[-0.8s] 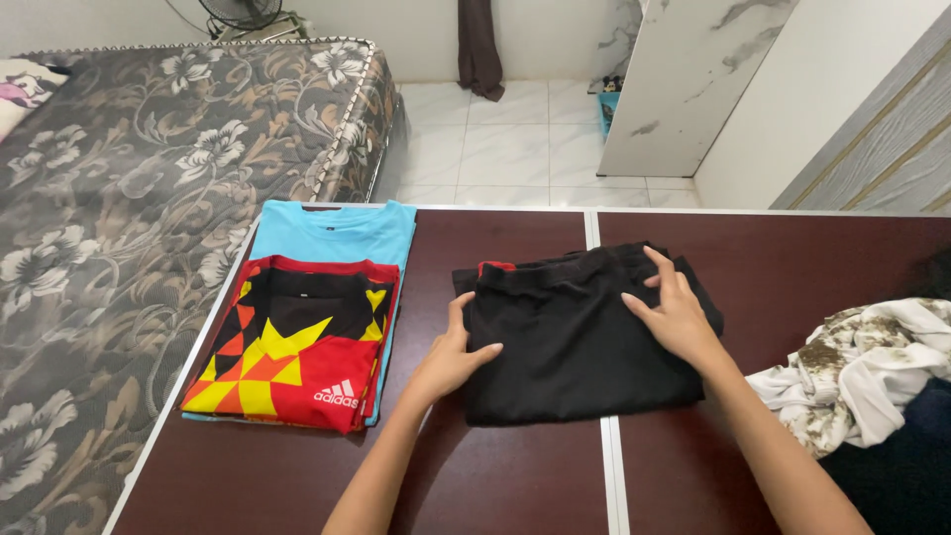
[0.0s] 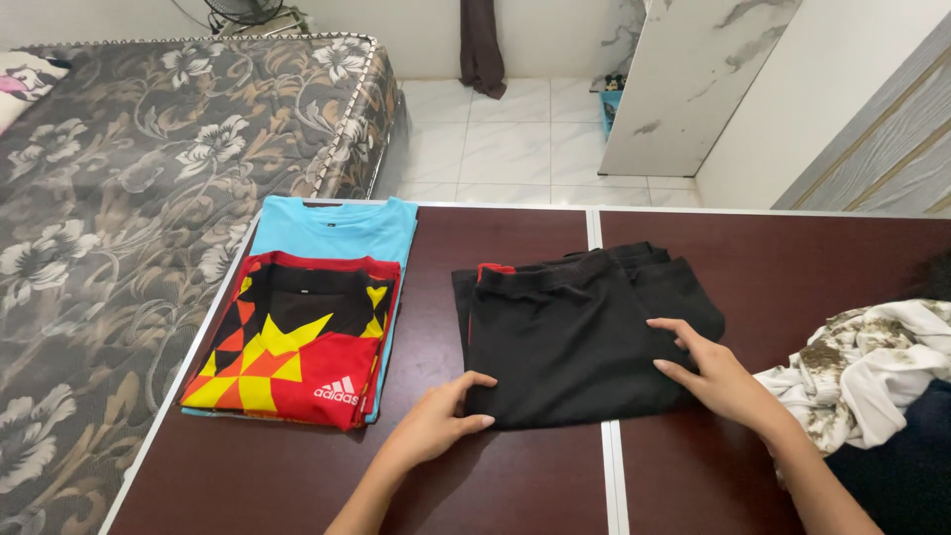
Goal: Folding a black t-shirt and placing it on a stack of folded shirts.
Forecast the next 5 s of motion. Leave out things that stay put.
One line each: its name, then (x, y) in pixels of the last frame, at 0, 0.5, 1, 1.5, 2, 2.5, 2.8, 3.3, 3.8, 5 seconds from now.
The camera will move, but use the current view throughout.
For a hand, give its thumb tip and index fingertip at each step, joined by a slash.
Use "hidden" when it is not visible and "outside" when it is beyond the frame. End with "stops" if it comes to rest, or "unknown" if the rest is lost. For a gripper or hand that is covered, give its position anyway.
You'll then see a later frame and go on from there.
folded black garment with red trim: (582, 340) (583, 343) (584, 346) (585, 347) (584, 346) (584, 350) (580, 348) (532, 337) (358, 307) (315, 335)
left hand: (488, 421)/(490, 383) (490, 431)/(502, 404) (493, 326)/(482, 307) (504, 291)/(478, 272) (498, 322)/(453, 280) (504, 376)/(501, 309) (503, 375)/(506, 298) (451, 344)/(467, 262) (251, 317)/(294, 222) (220, 382)/(246, 299)
right hand: (656, 372)/(650, 323) (678, 364)/(672, 328) (648, 302)/(655, 280) (608, 279)/(625, 271) (621, 282)/(663, 251) (649, 329)/(665, 282) (638, 341)/(623, 313) (604, 346)/(589, 287) (450, 324)/(451, 257) (393, 364)/(404, 286)

